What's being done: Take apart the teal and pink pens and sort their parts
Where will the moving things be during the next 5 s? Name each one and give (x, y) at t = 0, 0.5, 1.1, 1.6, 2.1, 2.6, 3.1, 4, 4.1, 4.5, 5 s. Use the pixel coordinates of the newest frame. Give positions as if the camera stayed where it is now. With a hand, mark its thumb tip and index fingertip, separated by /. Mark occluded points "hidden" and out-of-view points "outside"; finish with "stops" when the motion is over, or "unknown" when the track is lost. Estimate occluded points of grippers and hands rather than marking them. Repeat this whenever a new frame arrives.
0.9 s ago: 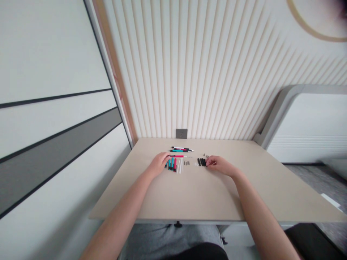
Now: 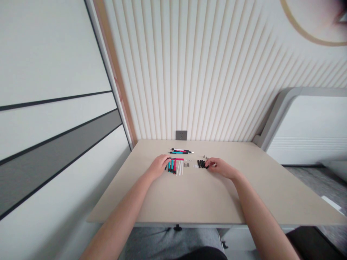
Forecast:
white ink refill: (187, 160) (188, 159) (189, 159) (201, 163) (197, 176) (197, 177) (197, 177) (197, 177) stops
right hand: (210, 169)/(206, 167) (200, 161)/(198, 159) (197, 158)/(195, 158) (204, 153)/(202, 150) (192, 164)/(190, 161) (190, 165)/(190, 161) (188, 164)/(192, 163) (188, 163)/(190, 161) (188, 164)/(191, 162) (188, 163)/(191, 167) (188, 163)/(190, 163)

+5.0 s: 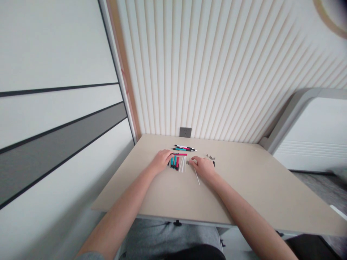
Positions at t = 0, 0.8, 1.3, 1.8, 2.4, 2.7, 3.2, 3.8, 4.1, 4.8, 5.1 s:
white ink refill: (197, 176) (191, 172) (193, 171) (190, 167) (184, 161) (185, 162) (188, 166) stops
right hand: (191, 161)/(192, 161) (199, 179)/(200, 184) (202, 177)/(202, 182) (197, 171)/(195, 174) (183, 168)/(182, 169) (179, 169)/(180, 171) (190, 159)/(188, 158) (185, 161)/(183, 163) (185, 161)/(183, 163) (192, 154)/(188, 155) (185, 163)/(183, 164)

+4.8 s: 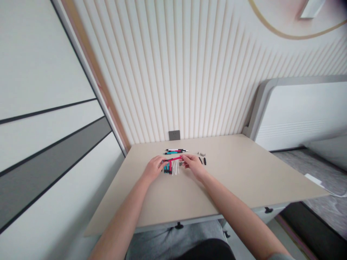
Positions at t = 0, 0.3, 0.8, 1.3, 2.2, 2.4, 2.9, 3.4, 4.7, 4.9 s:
pink pen barrel: (174, 159) (171, 162) (171, 161) (172, 159) (170, 158) (165, 156) (154, 159) (157, 164) stops
left hand: (167, 163)/(167, 162) (164, 161)/(167, 158) (164, 161)/(166, 158) (166, 162)/(166, 161) (165, 161)/(165, 160) (162, 159)/(162, 159) (154, 161)/(152, 166) (160, 166)/(154, 173) (153, 159)/(153, 165) (154, 154)/(153, 160)
right hand: (182, 156)/(179, 158) (176, 166)/(176, 167) (176, 166)/(175, 166) (181, 160)/(178, 159) (188, 164)/(186, 164) (187, 164)/(186, 165) (185, 163)/(184, 165) (185, 165)/(183, 167) (181, 154)/(181, 153) (181, 152)/(181, 153)

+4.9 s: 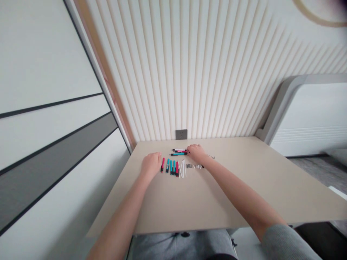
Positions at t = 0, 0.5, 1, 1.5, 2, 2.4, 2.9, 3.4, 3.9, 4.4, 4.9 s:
teal pen barrel: (178, 154) (178, 151) (184, 157) (186, 159) (183, 163) stops
black pen grip: (186, 153) (186, 150) (193, 159) (196, 160) (194, 164) stops
left hand: (160, 154)/(159, 160) (173, 155)/(176, 149) (177, 163)/(180, 161) (179, 163)/(180, 160) (177, 166)/(178, 163) stops
right hand: (189, 153)/(189, 153) (188, 151)/(187, 151) (199, 161)/(197, 167) (202, 159)/(202, 169) (200, 163)/(199, 169) (199, 165)/(197, 165) (200, 165)/(199, 170) (201, 165)/(200, 171) (201, 165)/(201, 169) (202, 164)/(200, 167) (200, 167)/(198, 163)

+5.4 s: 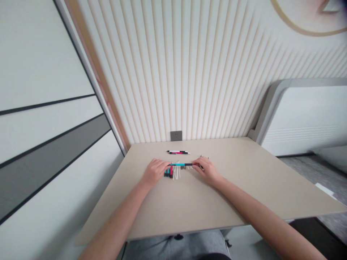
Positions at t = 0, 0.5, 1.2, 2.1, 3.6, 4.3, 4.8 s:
silver pen tip: (194, 164) (193, 164) (193, 162) (211, 157) stops
black pen grip: (189, 165) (188, 164) (187, 162) (181, 160) (191, 169) (190, 166) (190, 166)
left hand: (169, 167)/(171, 164) (169, 167)/(171, 164) (168, 168)/(169, 165) (164, 165)/(165, 163) (172, 172)/(173, 174) (170, 169)/(172, 167) (170, 169)/(172, 167)
right hand: (194, 166)/(192, 165) (194, 165)/(192, 164) (197, 164)/(193, 164) (214, 159)/(210, 159) (193, 172)/(193, 170) (193, 170)/(191, 165) (193, 169)/(190, 165)

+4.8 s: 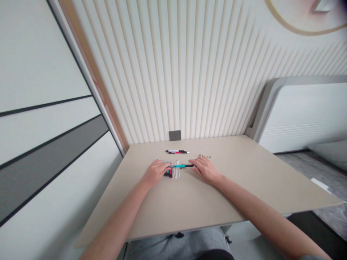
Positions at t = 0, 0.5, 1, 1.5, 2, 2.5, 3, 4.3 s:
teal pen barrel: (178, 166) (178, 167) (178, 167) (174, 164) (170, 156) (182, 176) (180, 172) (179, 172)
black pen grip: (189, 165) (189, 167) (190, 167) (193, 163) (195, 162) (190, 167) (193, 163) (195, 170)
white ink refill: hidden hidden hidden (185, 164) (184, 162) (180, 169) (182, 165) (179, 164)
left hand: (170, 169)/(172, 166) (170, 169)/(172, 166) (170, 169)/(172, 166) (167, 166)/(169, 164) (163, 162)/(165, 159) (174, 176)/(177, 173) (171, 171)/(174, 169) (171, 172)/(174, 170)
right hand: (192, 169)/(190, 164) (193, 168)/(192, 168) (192, 170)/(190, 166) (195, 165)/(194, 164) (196, 165)/(194, 163) (192, 170)/(189, 168) (196, 165)/(192, 164) (193, 170)/(194, 171)

